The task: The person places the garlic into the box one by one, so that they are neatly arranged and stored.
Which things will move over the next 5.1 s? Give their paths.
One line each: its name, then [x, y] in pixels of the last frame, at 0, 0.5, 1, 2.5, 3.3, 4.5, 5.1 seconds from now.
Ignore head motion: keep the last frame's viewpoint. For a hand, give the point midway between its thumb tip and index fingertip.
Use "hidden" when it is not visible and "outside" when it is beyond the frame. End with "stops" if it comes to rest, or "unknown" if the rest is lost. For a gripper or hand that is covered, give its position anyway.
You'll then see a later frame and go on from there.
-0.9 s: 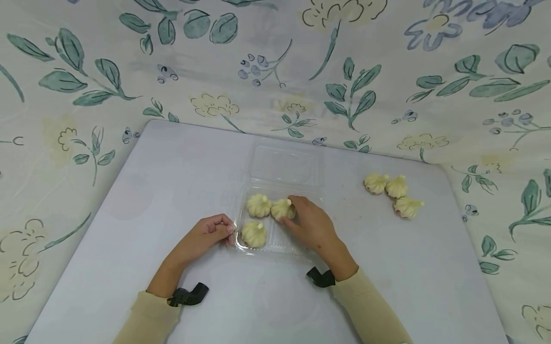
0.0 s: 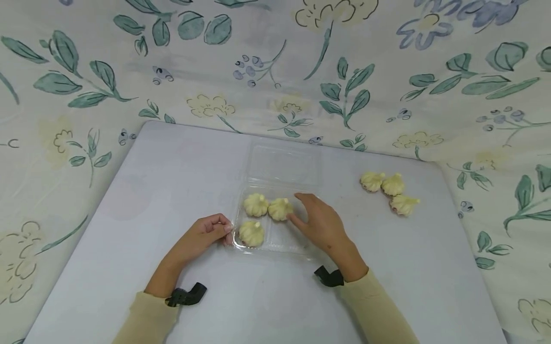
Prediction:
right hand: [286, 206] [303, 203] [329, 199] [401, 196] [398, 201] stops

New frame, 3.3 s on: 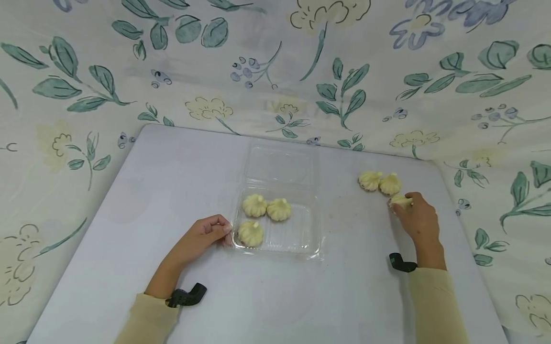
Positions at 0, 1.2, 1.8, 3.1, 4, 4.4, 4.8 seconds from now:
garlic bulb: [399, 202] [398, 203] [399, 203] [390, 202] [351, 201] [325, 212] [296, 224]
right hand: [396, 200] [398, 199] [396, 200] [385, 202] [347, 204] [320, 214] [291, 226]

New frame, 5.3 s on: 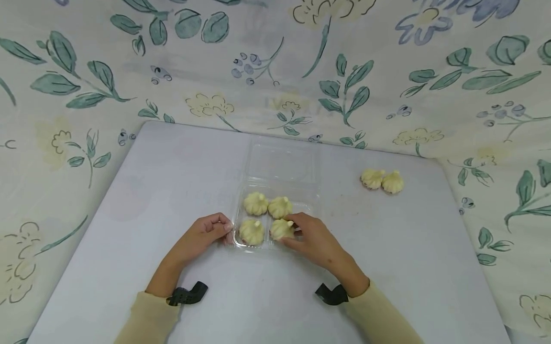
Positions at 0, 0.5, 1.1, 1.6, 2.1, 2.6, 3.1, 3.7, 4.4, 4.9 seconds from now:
right hand: [276, 232] [271, 233] [272, 232] [283, 229] [293, 224] [309, 215] [335, 201] [366, 187] [375, 178] [371, 173]

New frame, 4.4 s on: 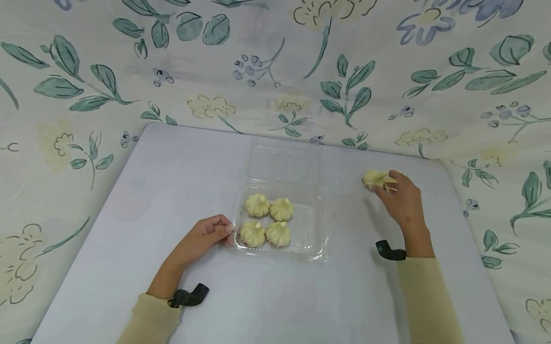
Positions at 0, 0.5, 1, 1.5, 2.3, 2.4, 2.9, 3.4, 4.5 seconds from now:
garlic bulb: [373, 180] [373, 176] [370, 177] [370, 176] [370, 177] [369, 177] [372, 175] [365, 179] [319, 198]
right hand: [377, 179] [373, 175] [371, 173] [371, 174] [370, 177] [370, 176] [372, 175] [363, 181] [316, 202]

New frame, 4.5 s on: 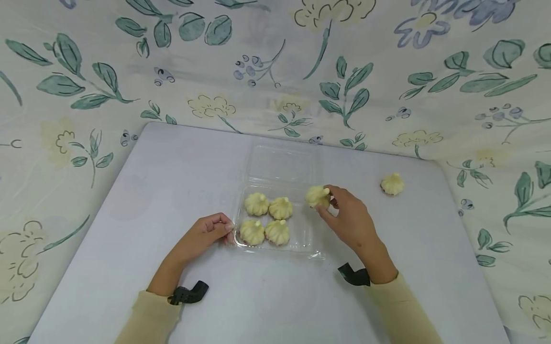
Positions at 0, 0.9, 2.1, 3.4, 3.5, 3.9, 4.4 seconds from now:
garlic bulb: [318, 197] [300, 207] [303, 209] stops
right hand: [315, 201] [300, 209] [302, 209] [354, 189] [362, 188] [382, 179] [391, 177]

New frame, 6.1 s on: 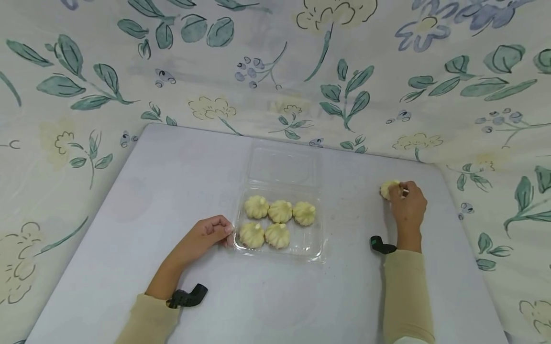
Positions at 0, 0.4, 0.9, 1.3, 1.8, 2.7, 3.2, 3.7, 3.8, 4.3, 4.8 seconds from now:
garlic bulb: [389, 189] [389, 190] [389, 191] [389, 188] [368, 188] [313, 221] [302, 237] stops
right hand: [392, 186] [394, 188] [394, 187] [393, 185] [371, 185] [315, 219] [299, 236] [297, 237] [297, 238] [297, 236] [298, 232]

